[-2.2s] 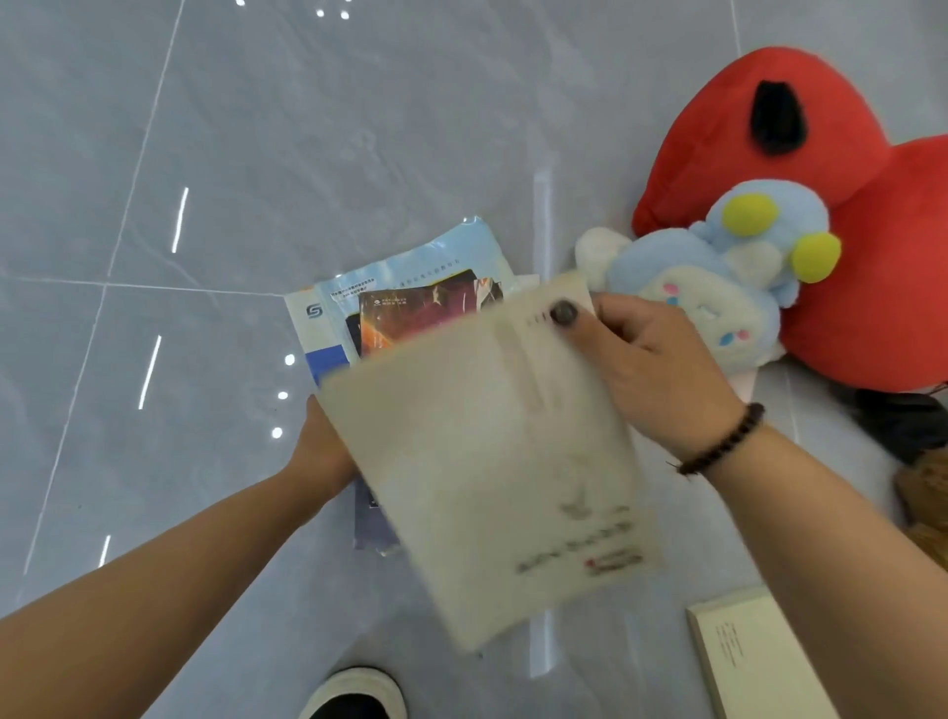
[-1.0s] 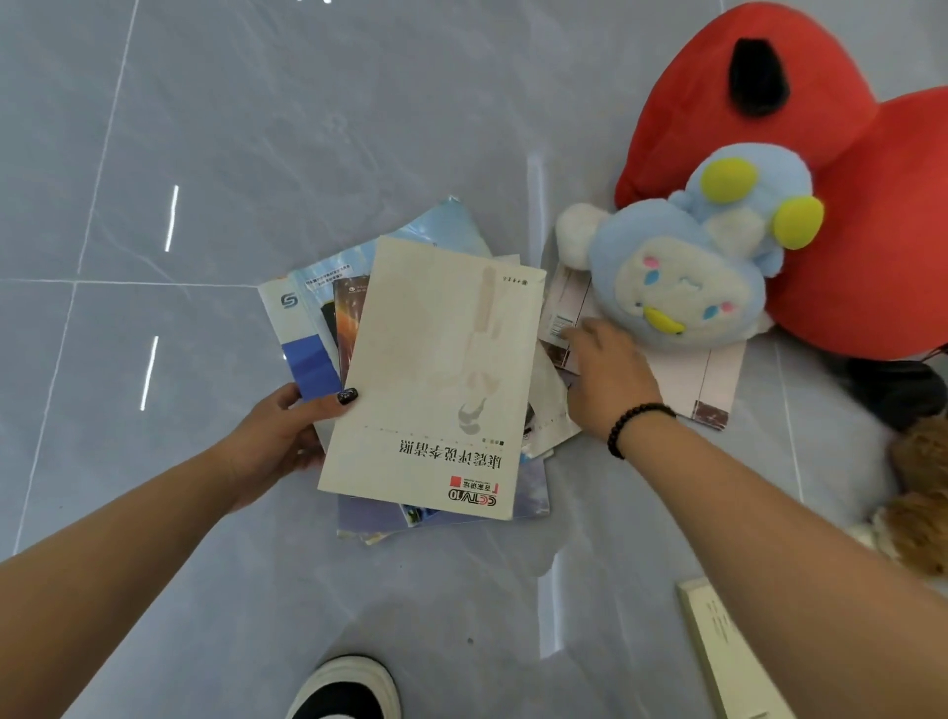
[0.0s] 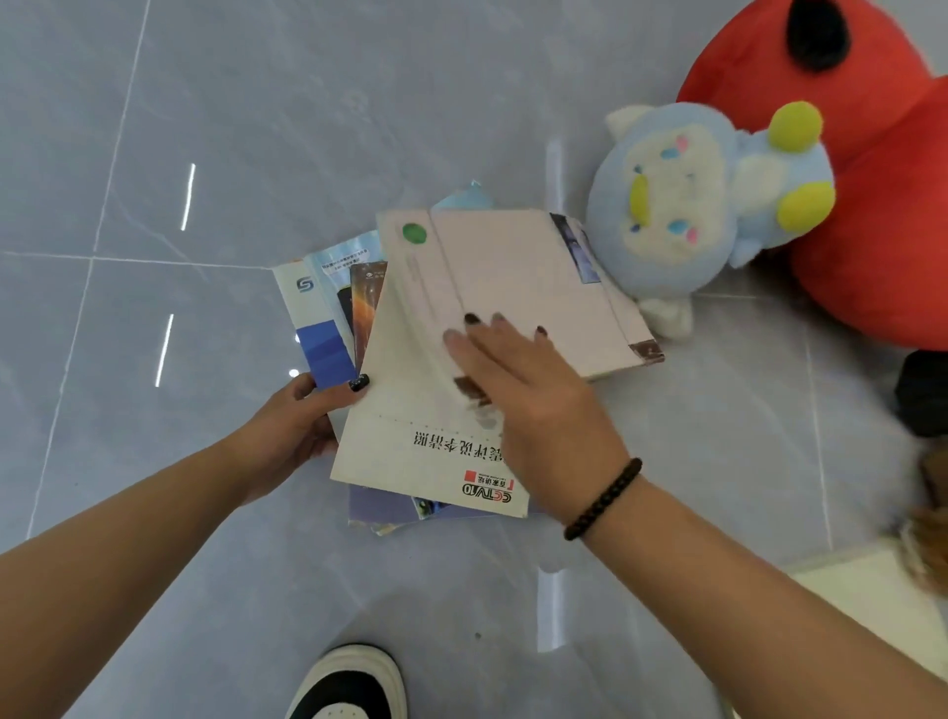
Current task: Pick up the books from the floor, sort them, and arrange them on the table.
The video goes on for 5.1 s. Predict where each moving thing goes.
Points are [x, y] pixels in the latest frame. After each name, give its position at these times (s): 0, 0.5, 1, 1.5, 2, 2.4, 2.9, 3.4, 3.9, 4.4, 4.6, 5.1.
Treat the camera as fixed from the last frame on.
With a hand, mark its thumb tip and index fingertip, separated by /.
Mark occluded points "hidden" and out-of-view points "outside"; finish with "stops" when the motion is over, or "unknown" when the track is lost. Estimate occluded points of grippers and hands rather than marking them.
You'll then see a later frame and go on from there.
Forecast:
cream book with woman illustration: [407, 408] [421, 266] [434, 277] [478, 358] [482, 372] [468, 366] [463, 357] [463, 352] [465, 350] [458, 351] [463, 350] [565, 419]
pale pink textbook: [511, 297] [492, 371] [523, 399] [639, 520] [640, 543] [545, 508] [758, 500] [743, 496] [740, 513] [752, 525] [747, 533] outside
cream book with landscape illustration: [859, 608] [859, 608] [852, 672] [870, 684] [836, 673] [745, 621] [581, 522] [577, 504] [574, 509] [587, 520] [592, 520] [718, 684]
red and purple sci-fi paperback: [366, 304] [368, 294] [373, 310] [417, 391] [421, 400] [414, 393] [419, 396] [419, 395] [418, 391] [413, 386] [414, 387] [509, 445]
dark gray sci-fi paperback: [345, 304] [346, 304] [354, 322] [398, 397] [403, 403] [394, 397] [399, 398] [399, 395] [398, 394] [393, 388] [394, 388] [476, 442]
stack of large blue textbooks: [326, 297] [327, 300] [340, 322] [390, 381] [390, 387] [382, 380] [388, 377] [388, 371] [385, 373] [381, 371] [380, 371] [451, 427]
left hand: [365, 392]/[369, 369] [417, 401]/[382, 365] [432, 412]/[414, 387] [474, 535]/[450, 470] [469, 542]/[444, 473] [459, 527]/[413, 472] [447, 510]/[424, 461] [449, 505]/[414, 453] [447, 516]/[437, 475] [430, 496]/[426, 457] [439, 497]/[425, 451] [528, 596]/[479, 517]
right hand: [518, 382]/[465, 336] [588, 484]/[555, 460] [740, 604]/[687, 568] [792, 681]/[730, 607] [815, 629]/[826, 577] [869, 507]/[778, 464] [635, 472]/[697, 470] [628, 486]/[603, 510] [626, 493]/[591, 507] [605, 500]/[571, 469] [591, 534]/[564, 475] [696, 696]/[627, 583]

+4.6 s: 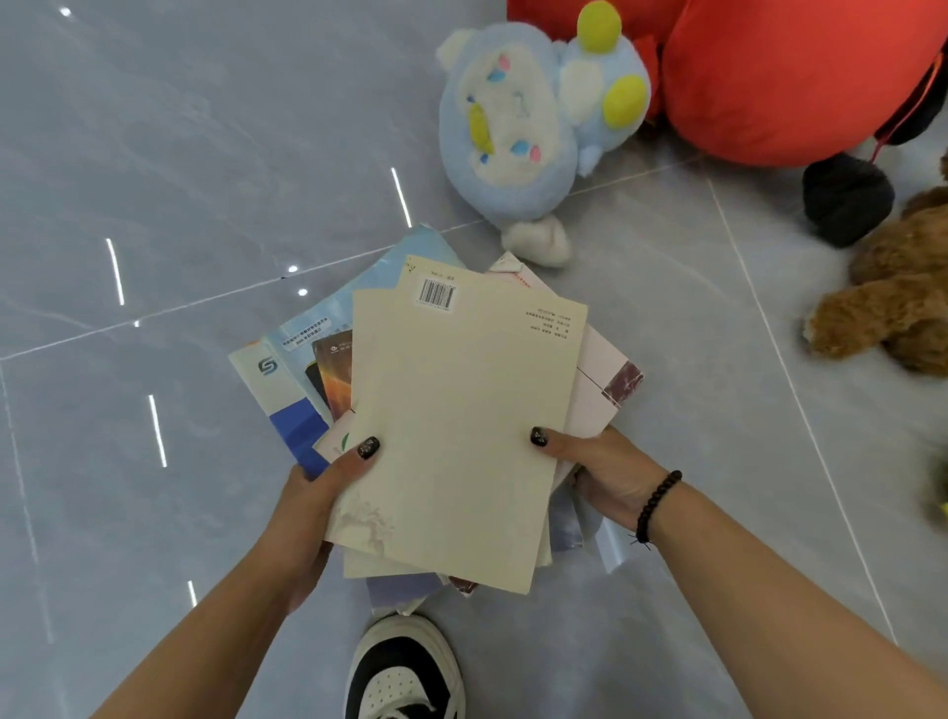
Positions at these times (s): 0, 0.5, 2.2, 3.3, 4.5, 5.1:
cream book with woman illustration: [369, 319] [492, 352] hidden hidden hidden hidden
pale pink textbook: [603, 383] [715, 456] hidden hidden hidden hidden
cream book with landscape illustration: [462, 422] [563, 494] hidden hidden hidden hidden
red and purple sci-fi paperback: [333, 371] [437, 391] hidden hidden hidden hidden
dark gray sci-fi paperback: [314, 378] [403, 400] hidden hidden hidden hidden
stack of large blue textbooks: [293, 366] [375, 395] hidden hidden hidden hidden
left hand: [381, 460]/[380, 427] [491, 518]/[438, 467] unknown
right hand: [535, 443]/[515, 402] [653, 546]/[597, 476] unknown

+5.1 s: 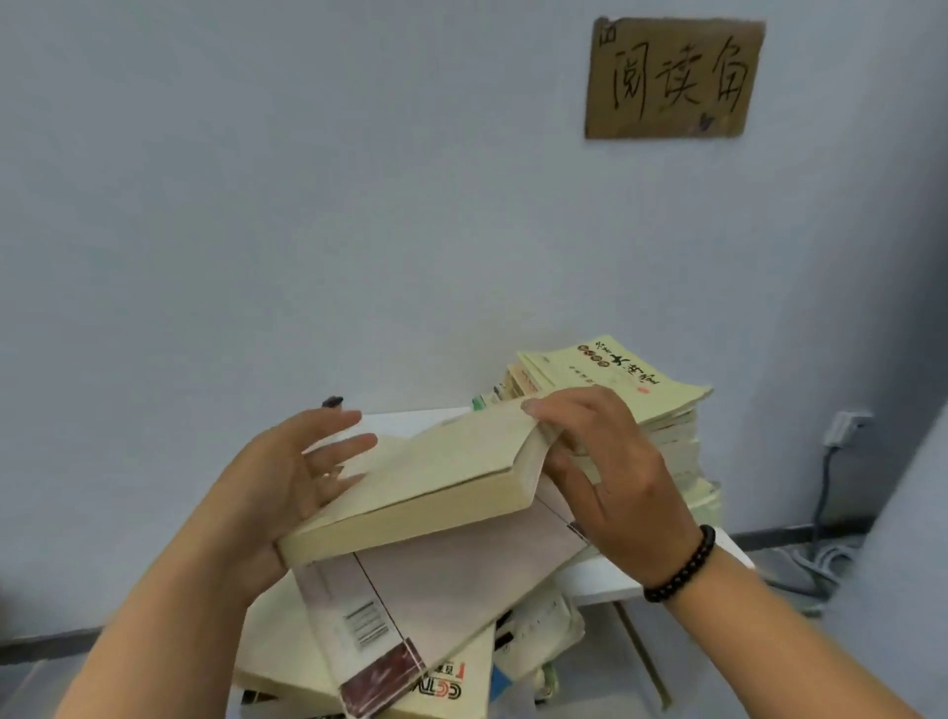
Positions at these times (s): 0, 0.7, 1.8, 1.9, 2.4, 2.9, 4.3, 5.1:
pale pink textbook: [444, 586] [444, 586] [444, 586] [444, 586] [444, 586] [463, 547] [327, 365] [371, 391]
cream book with landscape illustration: [422, 482] [488, 298] [473, 368] [468, 367] [447, 406] [608, 362] [664, 460] [664, 460]
left hand: [361, 415]/[378, 415] [385, 371]/[338, 324] [432, 362]/[411, 383] [426, 366]/[394, 387] [378, 376]/[397, 396] [451, 459]/[462, 455] [167, 342]/[225, 332] [241, 376]/[281, 368]
right hand: [548, 430]/[534, 390] [585, 294]/[560, 293] [680, 404]/[674, 384] [677, 405]/[671, 385] [560, 424]/[534, 413] [681, 392]/[663, 383] [451, 484]/[474, 396] [462, 509]/[463, 460]

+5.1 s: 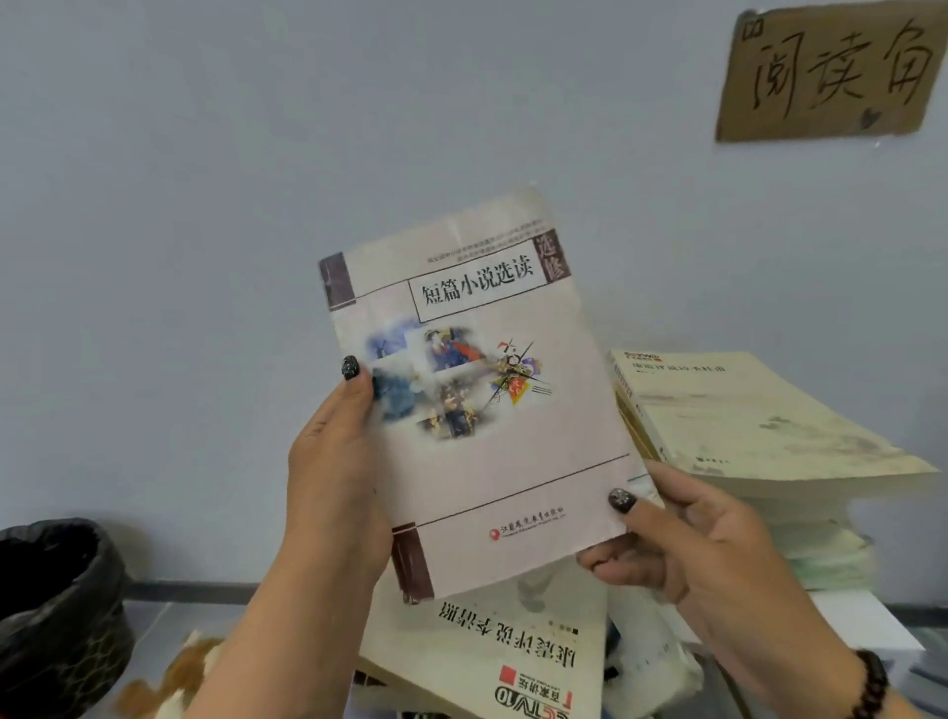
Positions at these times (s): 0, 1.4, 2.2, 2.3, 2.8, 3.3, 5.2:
cream book with woman illustration: [496, 637] [496, 637] [496, 637] [496, 637] [496, 637] [518, 581] [692, 519]
pale pink textbook: [481, 393] [791, 407] [770, 410] [771, 412] [817, 483] stops
left hand: [374, 368]/[407, 364] [741, 472]/[803, 452] [738, 483]/[723, 429] [737, 484]/[734, 432] [661, 460]/[644, 418] [458, 504]/[447, 469] [551, 572]/[533, 486]
right hand: [595, 525]/[582, 472] [857, 420]/[849, 419] [898, 419]/[868, 417] [901, 421]/[871, 422] [738, 463]/[714, 440] [611, 658]/[566, 580] unknown

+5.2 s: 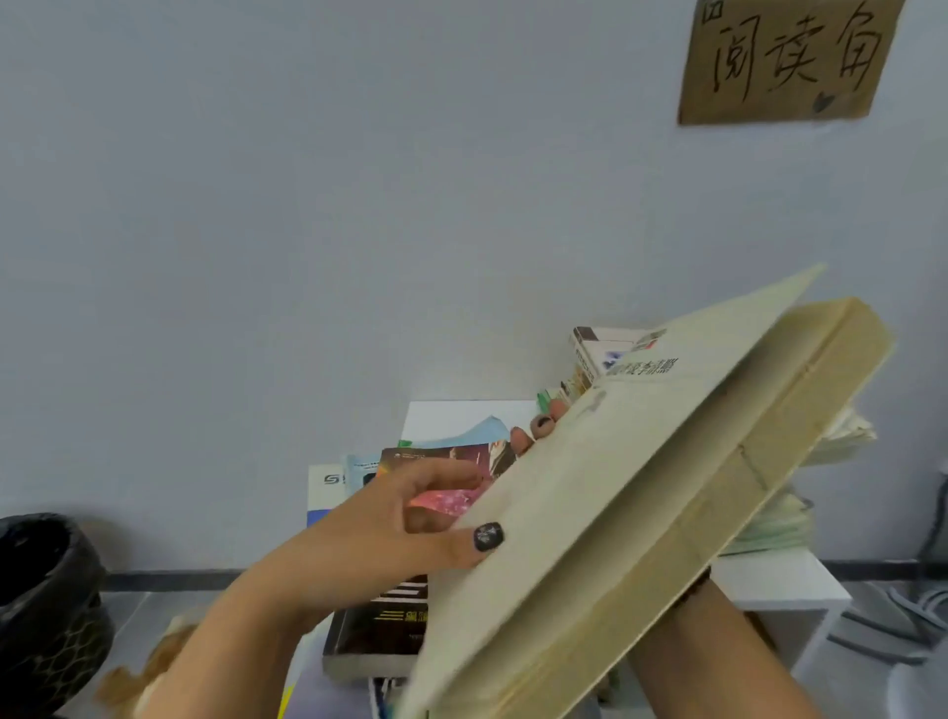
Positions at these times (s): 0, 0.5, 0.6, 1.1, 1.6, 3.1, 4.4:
cream book with woman illustration: [622, 489] [695, 461] [720, 438] [707, 342] [724, 379] [757, 437] [757, 437]
red and purple sci-fi paperback: [415, 571] [415, 571] [415, 571] [415, 571] [415, 571] [482, 546] [453, 428]
left hand: [502, 543]/[494, 465] [556, 519]/[559, 489] [543, 469]/[553, 442] [633, 372]/[644, 366] [652, 391]/[657, 404] [451, 426]/[474, 415] [359, 435]/[353, 410]

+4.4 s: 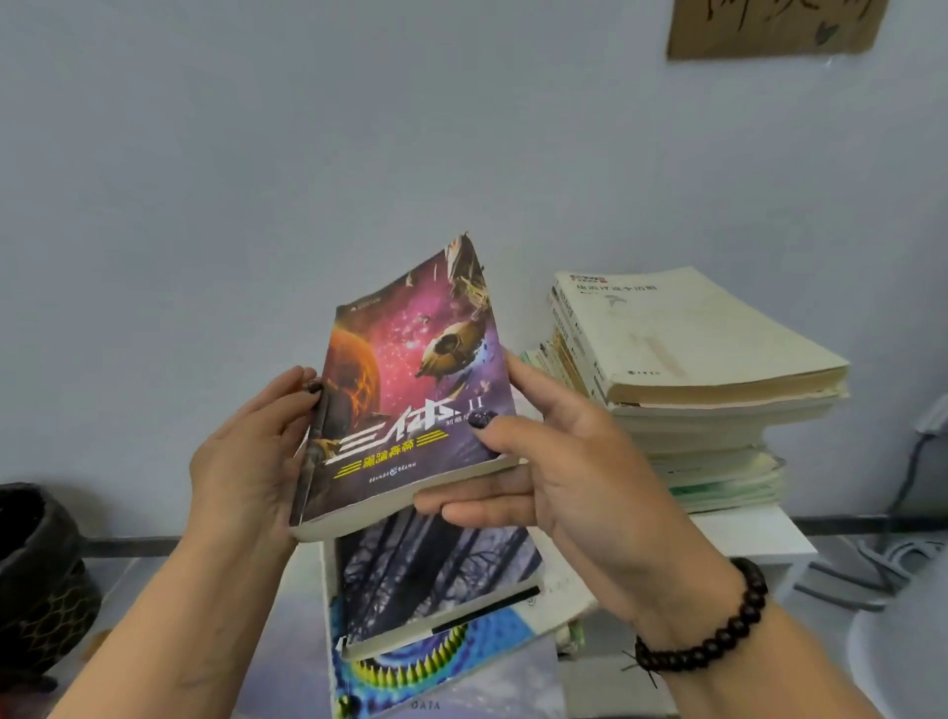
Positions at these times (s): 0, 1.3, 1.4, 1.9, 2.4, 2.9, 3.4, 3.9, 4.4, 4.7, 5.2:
red and purple sci-fi paperback: [407, 385] [689, 306] stops
dark gray sci-fi paperback: [430, 571] [430, 571] [430, 571] [430, 571] [418, 524] [424, 508] [431, 480] [458, 462] [424, 431] [409, 394] [409, 405]
left hand: [317, 396]/[309, 369] [647, 358]/[606, 304] [648, 356]/[604, 302] [537, 414]/[507, 363] [408, 510]/[409, 479] [374, 516]/[351, 482] [390, 499]/[379, 450] [389, 440]/[413, 477] [396, 407]/[386, 397] [368, 388]/[370, 387] [379, 399]/[363, 382]
right hand: [468, 428]/[452, 342] [825, 317]/[824, 306] [831, 315]/[826, 298] [599, 406]/[635, 330] [438, 610]/[457, 488] [420, 597]/[442, 525] [435, 509]/[430, 494] [528, 463]/[495, 425] [481, 372]/[493, 326] [440, 416]/[527, 332] [465, 400]/[508, 346]

